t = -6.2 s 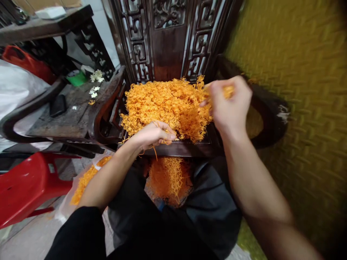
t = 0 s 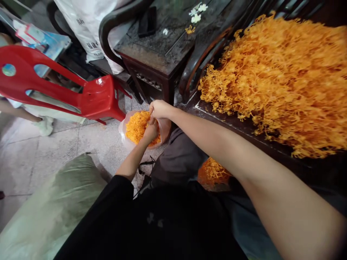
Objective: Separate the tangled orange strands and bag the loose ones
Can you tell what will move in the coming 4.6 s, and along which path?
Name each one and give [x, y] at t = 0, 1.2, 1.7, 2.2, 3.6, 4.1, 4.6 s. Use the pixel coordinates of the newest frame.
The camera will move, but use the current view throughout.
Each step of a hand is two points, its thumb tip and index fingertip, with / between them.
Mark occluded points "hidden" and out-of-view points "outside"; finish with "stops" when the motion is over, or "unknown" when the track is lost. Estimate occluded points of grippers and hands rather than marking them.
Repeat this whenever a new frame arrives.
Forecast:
clear plastic bag of orange pieces: [143, 129] [145, 127] [142, 111] [142, 123] [160, 118] stops
left hand: [157, 129]/[159, 119] [152, 128]/[143, 121] unknown
right hand: [154, 117]/[151, 115] [159, 118]/[156, 117] [158, 119]/[156, 121] [159, 121]/[157, 122] [346, 100]/outside unknown

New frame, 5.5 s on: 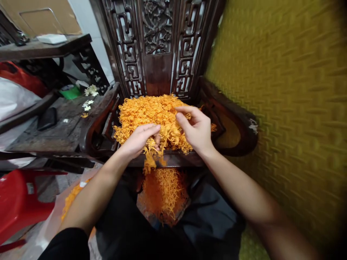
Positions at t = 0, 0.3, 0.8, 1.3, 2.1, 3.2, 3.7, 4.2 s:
branched orange strand: [154, 150] [152, 144] [150, 137] [152, 134] [157, 151] [165, 150] [161, 147] [146, 155]
left hand: [161, 124]/[157, 136] [154, 123]/[152, 132] [130, 117]/[127, 128] [127, 113]/[129, 117] [156, 119]/[155, 125] [168, 149]/[165, 153] [162, 146]/[155, 152] [150, 117]/[148, 129]
right hand: [177, 114]/[176, 107] [156, 137]/[160, 118] [159, 132]/[158, 129] [175, 130]/[178, 124] [174, 131]/[171, 133] [165, 142]/[164, 141] [167, 131]/[173, 137] [184, 110]/[184, 122]

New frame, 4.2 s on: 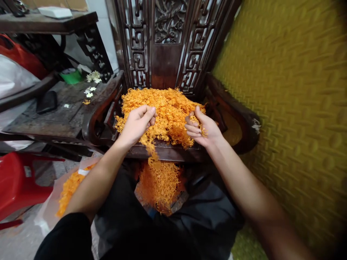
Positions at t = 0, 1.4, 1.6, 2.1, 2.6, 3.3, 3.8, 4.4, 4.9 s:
branched orange strand: [151, 144] [167, 145] [169, 145] [146, 130] [157, 143] [161, 130] [159, 154] [175, 156] [168, 145]
left hand: [158, 107]/[154, 119] [166, 109]/[161, 117] [167, 113]/[159, 117] [136, 103]/[138, 98] [150, 106]/[152, 103] [151, 116]/[152, 113] [169, 134]/[170, 104] [171, 142]/[172, 141] [167, 110]/[166, 121]
right hand: [193, 103]/[192, 115] [162, 128]/[162, 118] [161, 128]/[163, 132] [181, 119]/[183, 121] [155, 143]/[154, 139] [182, 125]/[183, 129] [168, 142]/[173, 147] [175, 139]/[178, 144] [171, 136]/[180, 144]

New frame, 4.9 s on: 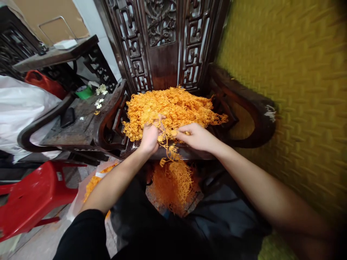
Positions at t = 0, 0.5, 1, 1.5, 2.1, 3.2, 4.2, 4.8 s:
branched orange strand: [169, 144] [166, 136] [169, 140] [168, 146] [158, 143] [163, 145] [145, 119] [167, 136]
handful of loose orange pieces: hidden hidden [202, 118] [195, 133] [183, 128] [203, 122] [199, 143] [187, 151]
right hand: [171, 135]/[182, 143] [165, 145]/[168, 151] [200, 104]/[180, 113] [175, 128]/[176, 115] [171, 123]/[170, 124] [192, 116]/[186, 113] [181, 137]/[172, 131] [171, 146]/[168, 150]

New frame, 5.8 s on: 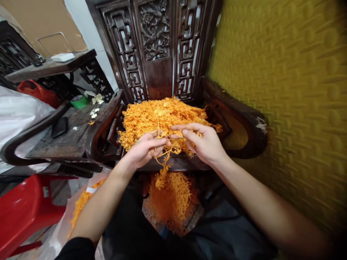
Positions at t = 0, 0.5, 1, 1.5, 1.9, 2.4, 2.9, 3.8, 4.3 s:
branched orange strand: [164, 157] [167, 154] [153, 144] [167, 163] [161, 176] [153, 167] [151, 169] hidden hidden
handful of loose orange pieces: [197, 136] [179, 143] [190, 133] [182, 139] [191, 131] [186, 130] hidden hidden hidden
branched orange strand: hidden hidden hidden hidden hidden hidden hidden [166, 162] [186, 119]
left hand: [169, 139]/[167, 140] [166, 138]/[164, 137] [148, 125]/[146, 124] [168, 143]/[168, 147] [173, 142]/[168, 149] [163, 143]/[157, 150] [166, 147]/[160, 154] [117, 119]/[132, 142] [168, 194]/[181, 193]
right hand: [180, 130]/[177, 130] [166, 140]/[168, 143] [173, 137]/[175, 139] [167, 140]/[169, 120] [179, 117]/[179, 128] [179, 118]/[183, 120] unknown

